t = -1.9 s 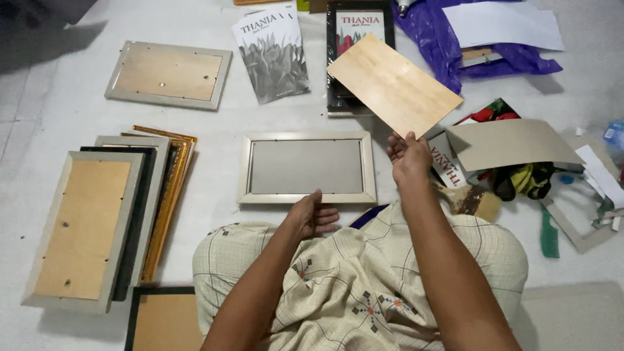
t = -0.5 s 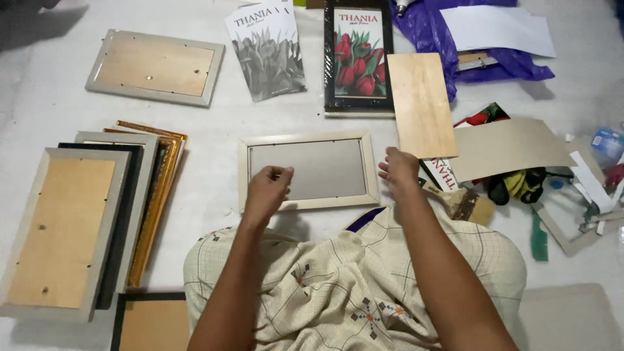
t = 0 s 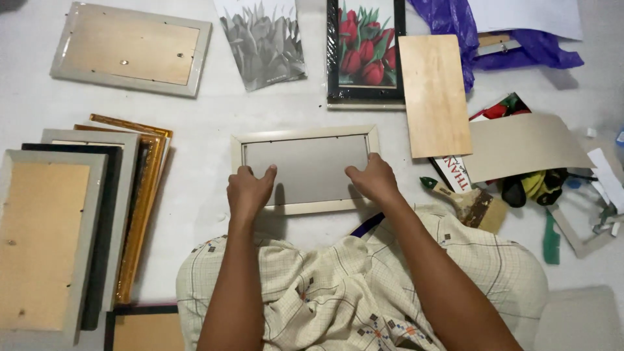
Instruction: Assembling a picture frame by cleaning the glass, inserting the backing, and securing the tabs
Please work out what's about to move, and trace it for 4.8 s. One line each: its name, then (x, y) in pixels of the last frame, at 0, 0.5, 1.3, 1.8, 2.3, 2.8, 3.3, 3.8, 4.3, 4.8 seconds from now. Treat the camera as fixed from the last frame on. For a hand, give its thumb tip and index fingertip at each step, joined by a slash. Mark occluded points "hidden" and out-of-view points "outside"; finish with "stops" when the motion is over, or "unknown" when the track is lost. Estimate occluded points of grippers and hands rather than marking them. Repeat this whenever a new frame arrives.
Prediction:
grey cardboard sheet: (306, 171) (311, 169) (339, 158) (330, 166) (340, 175) (344, 157) (367, 156) hidden hidden hidden
beige cardboard sheet: (525, 145) (525, 145) (525, 145) (530, 140) (538, 131) (324, 153) (317, 149) (325, 159) (330, 158) (324, 160)
left hand: (273, 168)/(249, 175) (259, 165)/(252, 170) (274, 180)/(269, 162) (278, 177)/(274, 160) (282, 189)/(284, 166) (287, 176)/(279, 159) (283, 176)/(280, 163) (284, 167)/(280, 160) (291, 174)/(270, 163) (279, 172)/(275, 155)
right hand: (350, 171)/(372, 160) (365, 161)/(378, 154) (402, 133)/(403, 133) (495, 155)/(505, 163) (560, 138)/(578, 124) (338, 195)/(357, 164) (324, 208)/(334, 182) (318, 228)/(322, 195) (319, 217)/(322, 191) (339, 177)/(342, 185)

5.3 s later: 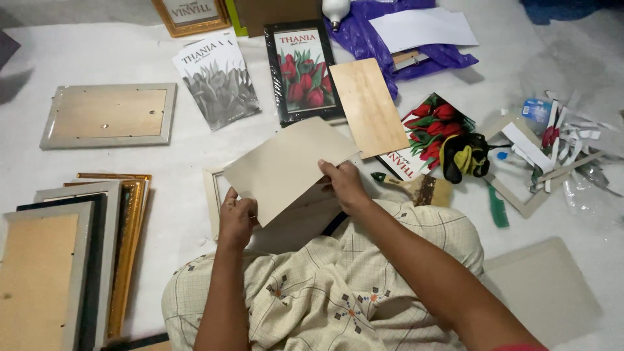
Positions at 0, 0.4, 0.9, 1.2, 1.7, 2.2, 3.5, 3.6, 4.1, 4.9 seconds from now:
cream picture frame with glass: (273, 193) (273, 193) (273, 193) (273, 193) (273, 193) (273, 193) (283, 187) (285, 187) (276, 184) (279, 187)
beige cardboard sheet: (290, 168) (294, 172) (307, 165) (305, 149) (412, 105) (431, 118) (411, 126) stops
paintbrush with green-tipped handle: (415, 188) (415, 188) (415, 188) (415, 188) (415, 188) (415, 188) (376, 180) (371, 177) (318, 172) (293, 177)
left hand: (253, 204)/(248, 189) (247, 210)/(247, 194) (256, 204)/(256, 187) (262, 195)/(256, 181) (230, 187)/(218, 184) (231, 185)/(223, 181) (226, 203)/(216, 203) (231, 202)/(219, 205) (219, 189)/(206, 187) (225, 186)/(210, 184)
right hand: (322, 163)/(324, 169) (346, 159)/(346, 153) (355, 162)/(359, 152) (343, 152)/(347, 156) (448, 108)/(445, 114) (472, 125)/(480, 128) (354, 181)/(359, 174) (352, 175)/(359, 168) (311, 163)/(319, 161) (295, 183)/(288, 172)

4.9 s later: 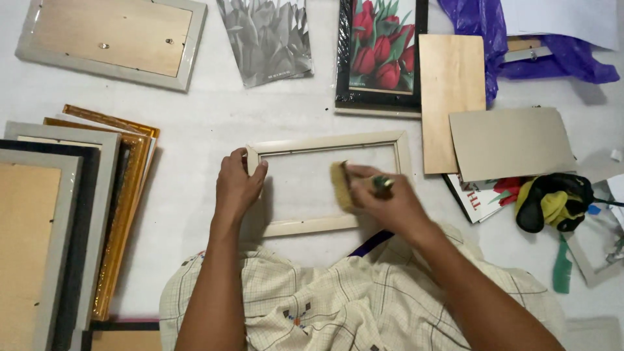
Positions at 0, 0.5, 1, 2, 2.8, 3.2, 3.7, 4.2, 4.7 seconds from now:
paintbrush with green-tipped handle: (358, 185) (368, 176) (299, 192) (334, 191) (286, 189) (403, 167) (319, 171) (311, 198) (415, 169)
left hand: (263, 164)/(243, 153) (240, 180)/(219, 153) (248, 204)/(224, 155) (248, 200)/(226, 159) (263, 232)/(230, 161) stops
right hand: (357, 191)/(347, 172) (368, 184)/(359, 161) (296, 190)/(289, 179) (330, 191)/(329, 197) (279, 186)/(282, 173) (392, 177)/(396, 186) (317, 171)/(315, 165) (304, 206)/(299, 193) (408, 175)/(407, 172)

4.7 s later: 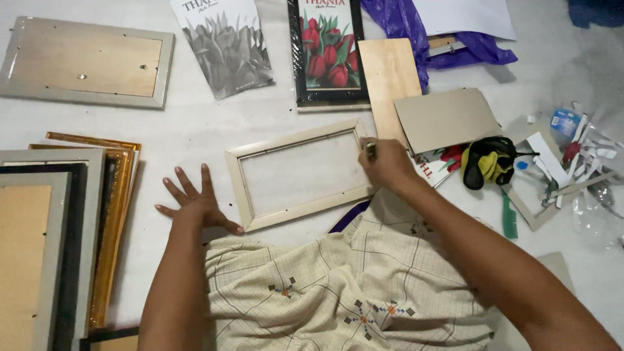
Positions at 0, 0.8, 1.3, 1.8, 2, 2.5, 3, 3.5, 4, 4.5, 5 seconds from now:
paintbrush with green-tipped handle: (369, 151) (244, 182) (316, 164) (293, 183) (368, 160) (348, 157) (365, 124) (362, 138) (261, 173) (344, 157) (433, 180)
right hand: (362, 156)/(362, 154) (254, 181)/(251, 173) (331, 162)/(334, 164) (306, 191)/(301, 185) (374, 161)/(373, 152) (353, 160)/(355, 166) (365, 135)/(363, 125) (362, 148)/(359, 142) (272, 193)/(254, 180) (354, 162)/(349, 154) (414, 167)/(425, 159)

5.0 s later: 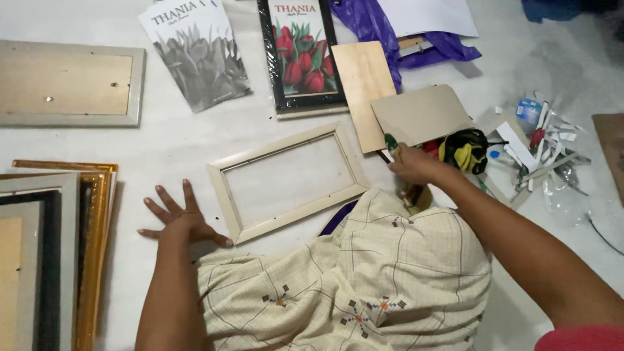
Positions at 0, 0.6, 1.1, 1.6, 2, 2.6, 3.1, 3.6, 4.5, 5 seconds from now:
yellow and black cloth: (463, 151) (467, 142) (566, 122) outside (365, 325) (376, 333) outside outside (393, 310) (341, 311)
left hand: (227, 244)/(182, 183) (230, 242)/(184, 183) (227, 236)/(181, 184) (342, 347)/(334, 235) (288, 286)/(284, 268) (349, 337)/(353, 340) (258, 327)/(237, 309) (306, 288)/(300, 277) (351, 317)/(345, 304) (242, 301)/(217, 298)
right hand: (390, 167)/(401, 158) (444, 157)/(458, 156) (597, 119)/(608, 116) (492, 232)/(500, 213) (435, 247)/(422, 231) (431, 246)/(422, 232) outside (393, 328)/(392, 318) (422, 236)/(424, 233) (430, 229)/(425, 213)

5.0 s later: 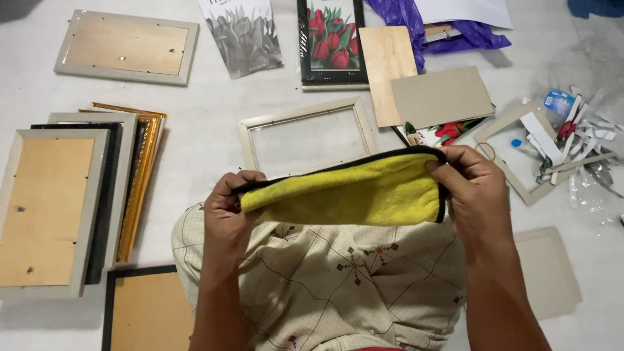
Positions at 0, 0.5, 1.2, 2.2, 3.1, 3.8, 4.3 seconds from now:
yellow and black cloth: (343, 190) (337, 198) (357, 206) (350, 198) (329, 234) (336, 218) (342, 232)
left hand: (267, 203)/(249, 193) (297, 185)/(287, 206) (331, 214)/(303, 180) (303, 195)/(301, 198) (338, 237)/(320, 224) (331, 211)/(334, 214) (331, 223)/(333, 224)
right hand: (435, 167)/(431, 154) (390, 180)/(392, 173) (375, 193)/(377, 175) (367, 207)/(367, 181) (327, 228)/(335, 204) (338, 222)/(372, 174) (333, 241)/(329, 221)

